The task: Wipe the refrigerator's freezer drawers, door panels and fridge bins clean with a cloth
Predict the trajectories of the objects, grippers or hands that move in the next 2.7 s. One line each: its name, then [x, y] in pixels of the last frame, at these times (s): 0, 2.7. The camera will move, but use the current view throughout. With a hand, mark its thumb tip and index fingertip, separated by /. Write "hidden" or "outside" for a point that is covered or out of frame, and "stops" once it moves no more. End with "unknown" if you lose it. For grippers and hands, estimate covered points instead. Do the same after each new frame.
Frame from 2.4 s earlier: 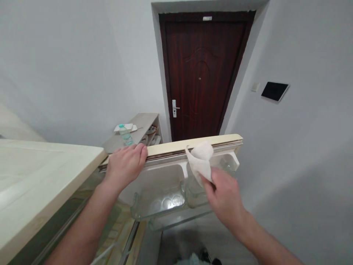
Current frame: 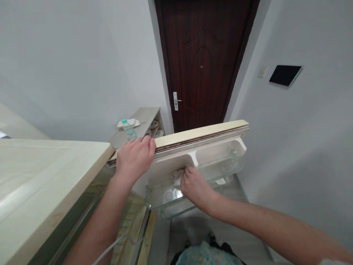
white cleaning cloth: [178, 177] [207, 169]
right hand: [184, 183]/[185, 184] [210, 156]/[209, 155]

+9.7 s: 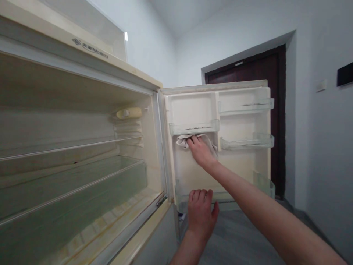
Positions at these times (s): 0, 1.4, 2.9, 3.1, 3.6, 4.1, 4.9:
white cleaning cloth: [193, 141] [225, 156] [236, 183] [239, 157] [234, 159] [217, 186] [221, 199]
left hand: [214, 201]/[212, 192] [213, 201]/[212, 193] [214, 200]/[211, 192] [214, 201]/[212, 193] [213, 202]/[212, 193] [214, 204]/[211, 195] [214, 207]/[209, 201]
right hand: [192, 146]/[188, 145] [228, 155]/[226, 155] [247, 180]/[242, 180] [242, 159]/[235, 157] [240, 162]/[235, 160] [227, 194]/[227, 189] [232, 205]/[231, 205]

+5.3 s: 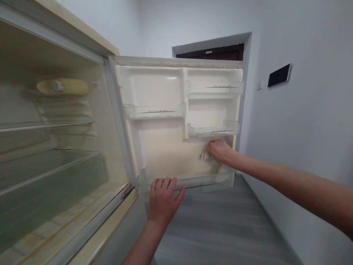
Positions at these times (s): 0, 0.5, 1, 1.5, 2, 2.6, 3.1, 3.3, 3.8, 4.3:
white cleaning cloth: [207, 155] [207, 167] [225, 160] [213, 145] [205, 162] [252, 163] [252, 206] [253, 246] hidden hidden
white refrigerator door with clear bins: [182, 131] [181, 130] [181, 129] [180, 129] [180, 129] [188, 131] [160, 141] [140, 148] outside hidden
left hand: [181, 185]/[177, 181] [182, 183]/[177, 179] [182, 183]/[177, 179] [183, 182]/[178, 177] [184, 180]/[179, 175] [181, 189]/[175, 187] outside unknown
right hand: [214, 151]/[212, 153] [209, 160]/[209, 162] [226, 148]/[224, 151] [214, 136]/[215, 135] [205, 159]/[205, 157] [245, 140]/[241, 145] unknown

